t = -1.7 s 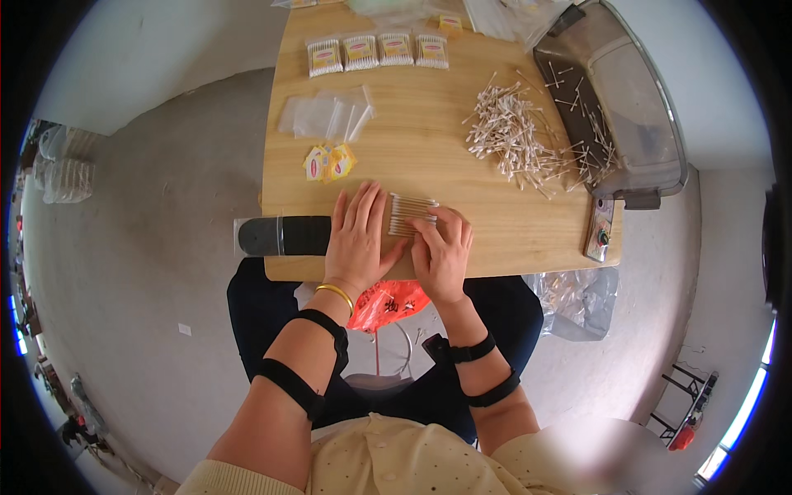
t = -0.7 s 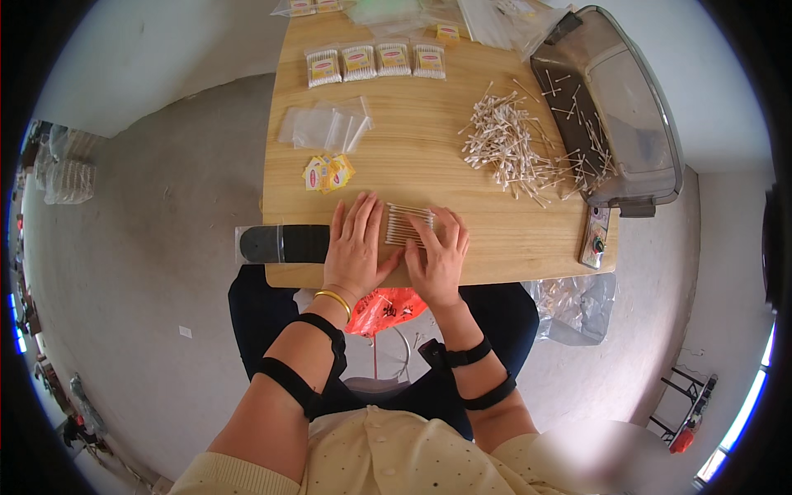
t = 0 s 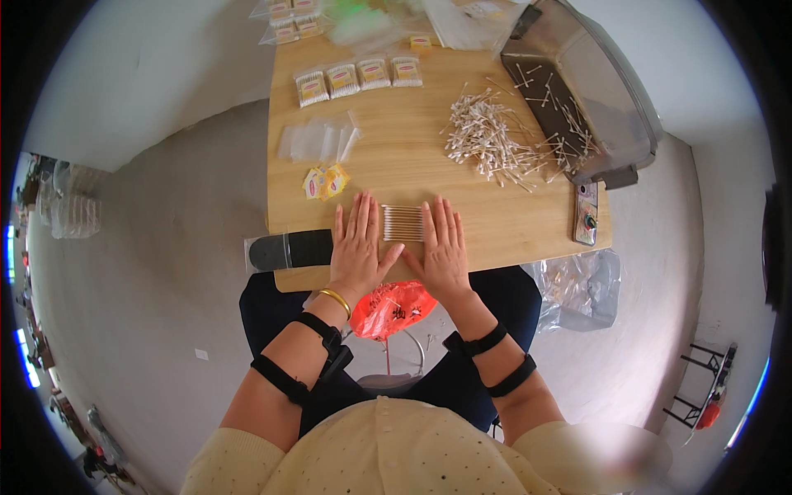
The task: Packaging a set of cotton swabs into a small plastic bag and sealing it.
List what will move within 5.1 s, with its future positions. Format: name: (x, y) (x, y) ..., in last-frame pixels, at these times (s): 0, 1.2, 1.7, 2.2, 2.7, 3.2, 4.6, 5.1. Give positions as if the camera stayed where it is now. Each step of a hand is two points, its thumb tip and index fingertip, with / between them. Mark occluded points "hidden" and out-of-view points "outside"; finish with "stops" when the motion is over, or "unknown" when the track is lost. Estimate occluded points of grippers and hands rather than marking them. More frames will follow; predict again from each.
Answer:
row of cotton swabs: (403, 223) (405, 221) (400, 223) (399, 221) (399, 223) (393, 221) (301, 246) (292, 249)
yellow paper label: (314, 184) hidden (321, 182) (361, 207) (379, 216) (380, 217) (297, 244) (293, 246)
left hand: (402, 244)/(372, 197) (338, 193)/(326, 169) (317, 194)/(308, 180) (358, 202)/(356, 202) (373, 210)/(365, 213) (365, 207)/(346, 206) (291, 243)/(283, 248) (285, 246)/(254, 232)
right hand: (408, 245)/(427, 202) (387, 243)/(409, 199) (382, 246)/(408, 198) (377, 243)/(404, 197) stops

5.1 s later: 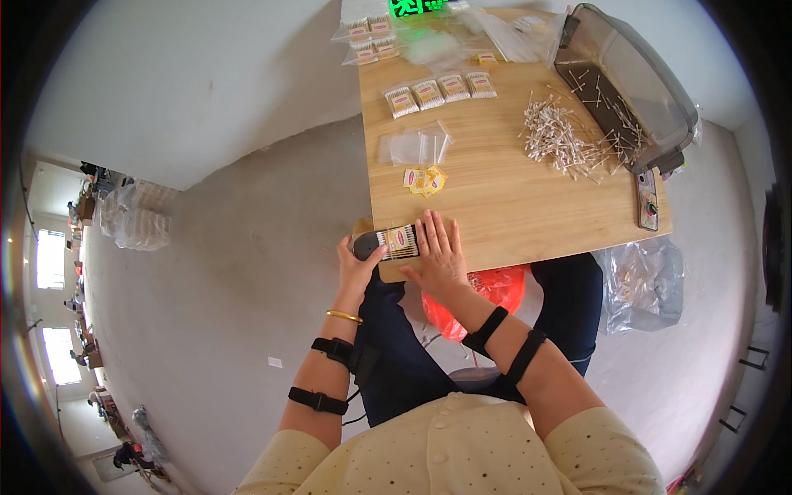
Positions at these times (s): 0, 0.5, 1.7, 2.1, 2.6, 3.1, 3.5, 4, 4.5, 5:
row of cotton swabs: (397, 243) (376, 244) stops
yellow paper label: (397, 240) (377, 242) stops
row of cotton swabs: hidden hidden hidden (524, 146) (513, 191) (512, 201) (515, 211) (511, 202) stops
left hand: (384, 245)/(351, 235) (392, 242)/(371, 234) (490, 251)/(485, 215) unknown
right hand: (401, 270)/(420, 219) (383, 275)/(399, 225) (545, 159)/(541, 153) (524, 150)/(525, 148) (525, 202)/(522, 183) (524, 199)/(508, 181) (543, 205)/(544, 201) (532, 196)/(533, 193) (549, 195)/(551, 193) (545, 205)/(543, 201)

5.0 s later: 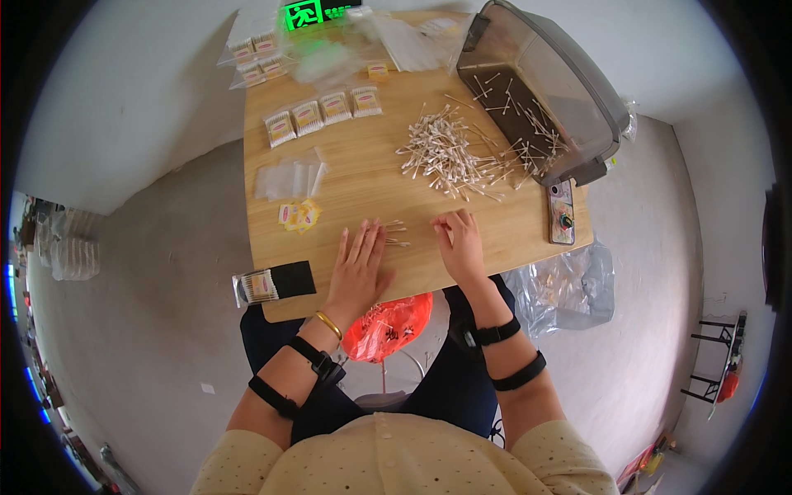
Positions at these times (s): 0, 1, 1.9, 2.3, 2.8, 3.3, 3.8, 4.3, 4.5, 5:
single cotton swab: hidden (404, 247) (381, 285) (372, 307) (398, 280) (383, 218) (384, 224) hidden hidden hidden
left hand: (392, 272)/(383, 228) (385, 271)/(378, 233) (373, 282)/(370, 281) (373, 306)/(374, 304) (373, 306)/(366, 288) (374, 277)/(368, 259) (355, 257)/(360, 240) (357, 258)/(354, 232) stops
right hand: (436, 228)/(434, 223) (416, 248)/(416, 244) (394, 284)/(395, 277) (387, 307)/(388, 300) (409, 284)/(410, 279) (403, 218)/(402, 212) (400, 263)/(395, 246) (390, 256)/(388, 236) (390, 249)/(387, 229) (396, 234)/(393, 222)

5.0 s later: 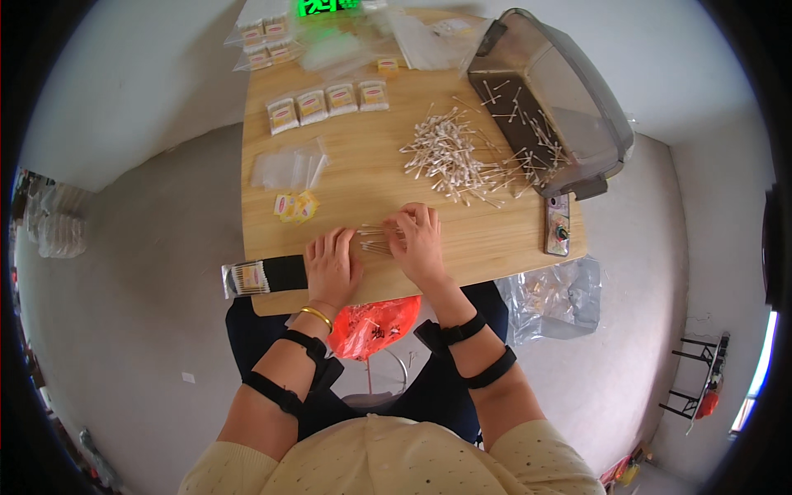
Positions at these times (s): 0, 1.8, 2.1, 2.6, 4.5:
right hand: (392, 233)/(390, 220) (449, 214)/(456, 208) (453, 196)/(460, 192) (445, 194)/(450, 189) (391, 230)/(392, 219)

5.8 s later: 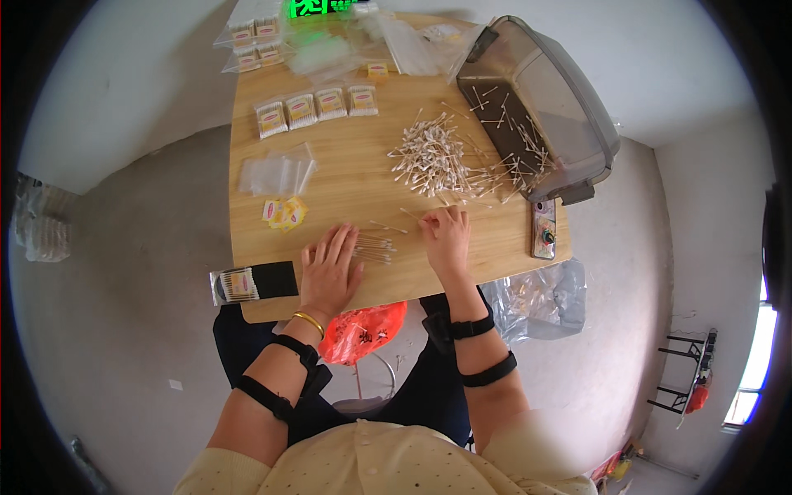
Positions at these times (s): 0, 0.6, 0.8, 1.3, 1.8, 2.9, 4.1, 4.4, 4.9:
left hand: (360, 265)/(353, 229) (361, 265)/(357, 229) (359, 266)/(352, 230) (361, 265)/(346, 223) (368, 258)/(364, 213) (373, 260)/(353, 211) (329, 251)/(330, 213) stops
right hand: (425, 223)/(428, 219) (448, 203)/(455, 201) (445, 219)/(452, 217) (390, 237)/(380, 226) (375, 241)/(384, 212) (398, 252)/(412, 222) (359, 287)/(355, 261) (358, 284)/(356, 258) (358, 278)/(359, 252)

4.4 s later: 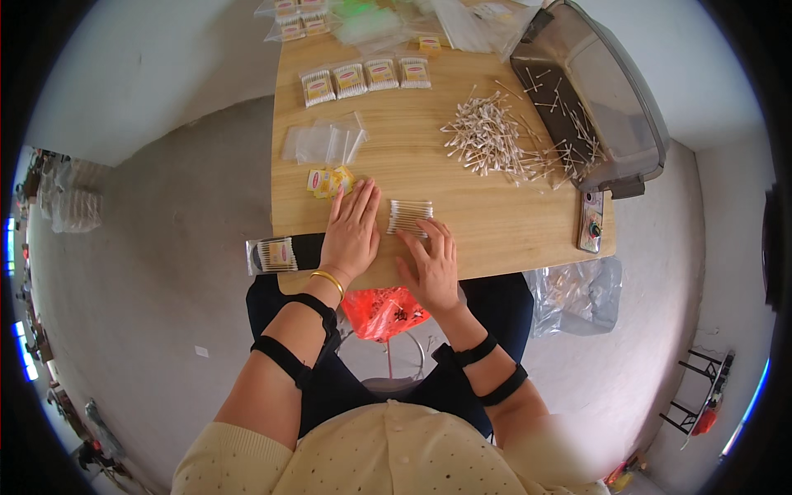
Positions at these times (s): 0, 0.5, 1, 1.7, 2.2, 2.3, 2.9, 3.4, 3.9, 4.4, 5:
row of cotton swabs: (276, 254) (276, 254) (276, 254) (276, 254) (276, 254) (276, 254) (276, 254) (276, 254) (285, 248) (293, 247) (286, 249)
yellow paper label: (277, 252) (277, 252) (277, 252) (277, 252) (277, 252) (277, 252) (277, 252) (277, 252) (287, 246) stops
small clear plastic bag: (269, 255) (269, 255) (269, 255) (269, 255) (269, 255) (269, 255) (269, 255) (269, 255) (281, 249) (287, 249) (278, 251)
row of cotton swabs: (411, 218) (411, 217) (411, 218) (411, 218) (409, 219) (409, 218) (401, 218) (407, 218) (325, 246) (314, 248) (307, 249)
left hand: (373, 225)/(376, 187) (373, 225)/(376, 185) (373, 228)/(376, 188) (375, 227)/(377, 189) (375, 228)/(377, 190) (375, 228)/(377, 189) (410, 240)/(384, 187) (364, 228)/(336, 184) (262, 225)/(260, 233) (262, 226)/(280, 228) (252, 225)/(265, 247)
right hand: (401, 260)/(402, 233) (401, 254)/(405, 227) (402, 247)/(408, 221) (407, 231)/(410, 212) (406, 224)/(411, 203) (409, 220)/(413, 197) (397, 241)/(422, 197) (390, 240)/(420, 195) (321, 262)/(330, 218) (318, 262)/(316, 223) (310, 273)/(329, 222)

